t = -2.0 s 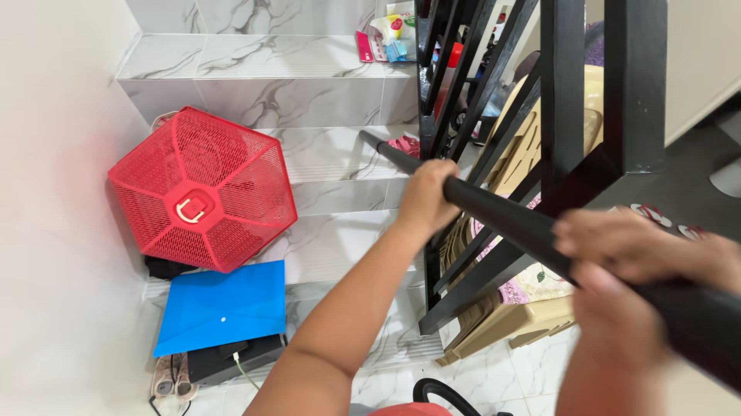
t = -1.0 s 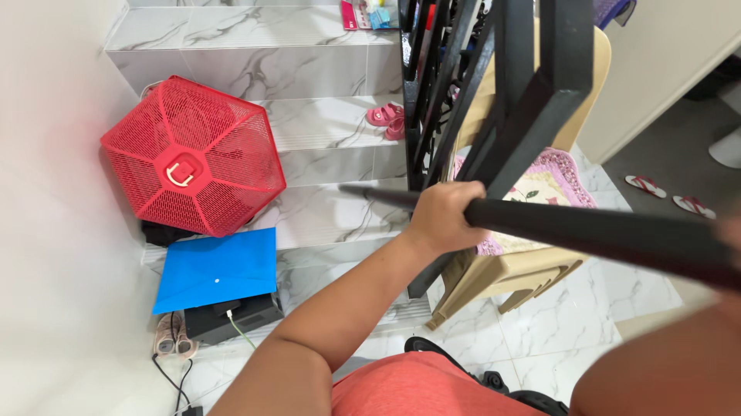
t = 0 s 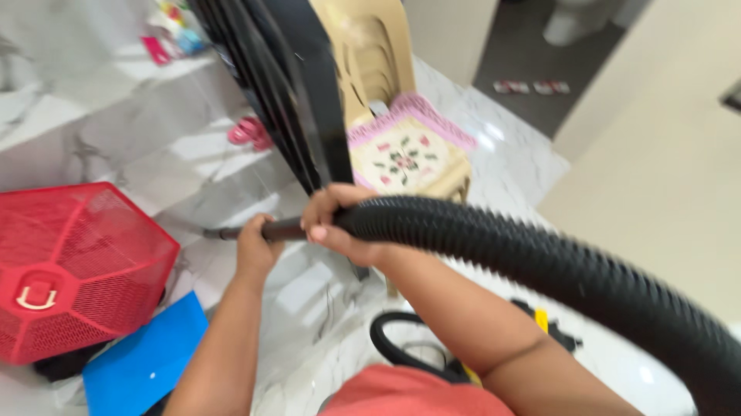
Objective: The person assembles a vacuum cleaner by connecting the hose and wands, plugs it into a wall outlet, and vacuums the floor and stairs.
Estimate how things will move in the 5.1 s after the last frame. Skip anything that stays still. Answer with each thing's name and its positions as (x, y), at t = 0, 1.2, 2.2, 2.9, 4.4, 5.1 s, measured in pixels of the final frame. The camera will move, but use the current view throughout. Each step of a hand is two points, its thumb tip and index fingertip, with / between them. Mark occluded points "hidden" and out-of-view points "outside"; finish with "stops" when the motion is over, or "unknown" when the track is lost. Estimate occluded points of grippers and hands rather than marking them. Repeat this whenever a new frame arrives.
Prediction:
black vacuum wand with ribbed hose: (318, 225) (393, 312) (421, 287) (284, 399) outside outside
black power adapter with cable: outside outside outside outside outside (251, 365)
left hand: (280, 233)/(272, 222) (372, 299)/(363, 288) (398, 282)/(387, 271) (295, 375)/(277, 368) outside outside
right hand: (314, 232)/(332, 225) (463, 386)/(469, 368) (470, 315)/(481, 308) outside outside outside

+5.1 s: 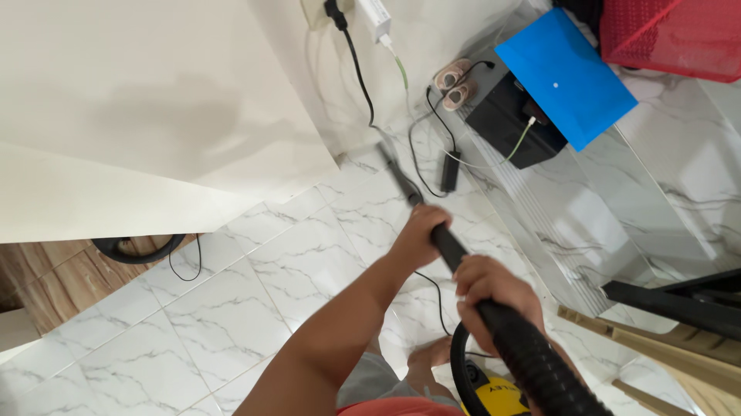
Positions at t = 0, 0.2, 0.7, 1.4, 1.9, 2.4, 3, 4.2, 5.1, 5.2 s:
black vacuum wand with ribbed hose: (449, 248) (445, 255) (381, 310) outside outside outside (373, 329) (529, 409) (610, 396) (626, 414)
left hand: (446, 238)/(445, 227) (442, 247)/(438, 236) (383, 298)/(372, 285) outside outside (212, 393)/(188, 396) (408, 317)/(395, 302) (510, 390)/(502, 374) (581, 377)/(578, 360) (598, 397)/(596, 380)
right hand: (460, 304)/(468, 303) (465, 310)/(476, 308) (412, 360)/(417, 355) outside outside outside (358, 412)/(357, 411) outside outside outside

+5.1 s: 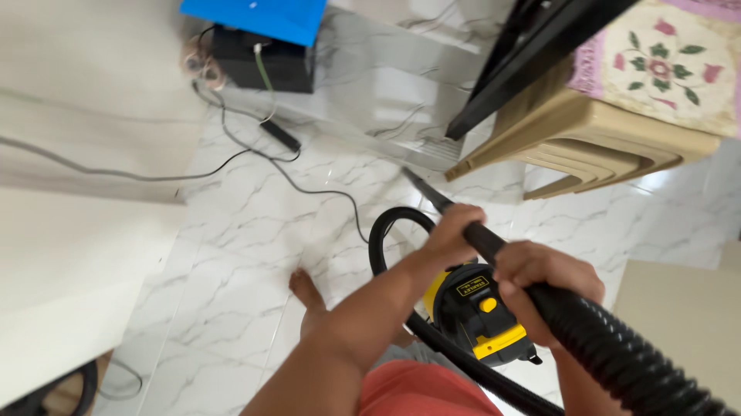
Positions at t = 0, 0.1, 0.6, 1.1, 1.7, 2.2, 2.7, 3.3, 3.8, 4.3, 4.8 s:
black vacuum wand with ribbed hose: (486, 243) (507, 251) (498, 262) (505, 255) (519, 219) (618, 265) (647, 320) (653, 195) (627, 212) (512, 226) (606, 252)
left hand: (487, 241)/(479, 227) (507, 250)/(501, 236) (486, 257)/(481, 245) (493, 259)/(490, 242) (476, 213)/(493, 200) (702, 300)/outside (704, 278)/(729, 197) (646, 211)/(647, 118) (641, 199)/(665, 73) (480, 232)/(478, 212) (559, 252)/(564, 241)
right hand: (498, 278)/(515, 284) (515, 291)/(534, 297) (545, 322)/(560, 326) (544, 297)/(559, 294) (524, 217)/(548, 188) (638, 261)/(674, 247) (650, 314)/(678, 296) (655, 187)/(679, 165) (628, 207)/(643, 194) (566, 266)/(593, 269) (662, 301)/(694, 313)

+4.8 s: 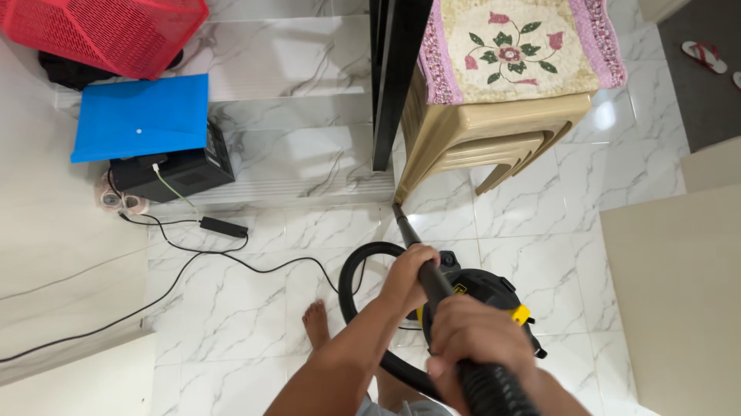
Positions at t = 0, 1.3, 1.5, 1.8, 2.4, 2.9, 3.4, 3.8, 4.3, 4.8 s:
black vacuum wand with ribbed hose: (435, 284) (477, 201) (476, 178) (474, 175) (450, 281) (431, 289) (424, 257) (452, 284) (479, 380) outside
black and yellow vacuum canister: (480, 306) (480, 306) (480, 306) (480, 306) (480, 306) (480, 306) (480, 306) (460, 328) (449, 334) outside
stack of beige plastic chairs with floral mat: (507, 75) (505, 76) (510, 71) (506, 60) (513, 78) stops
left hand: (434, 278)/(432, 267) (442, 166)/(424, 157) (448, 169)/(429, 165) (469, 163)/(448, 148) (440, 292)/(446, 271) (425, 286)/(428, 264) (427, 255)/(432, 237) (467, 289)/(461, 268) (487, 379)/(491, 364) outside
right hand: (419, 358)/(445, 367) (473, 221)/(491, 230) (473, 200)/(491, 212) (471, 200)/(486, 213) (460, 308)/(472, 315) (442, 325)/(453, 327) (413, 286)/(438, 262) (448, 335)/(481, 336) (438, 339)/(459, 345) outside

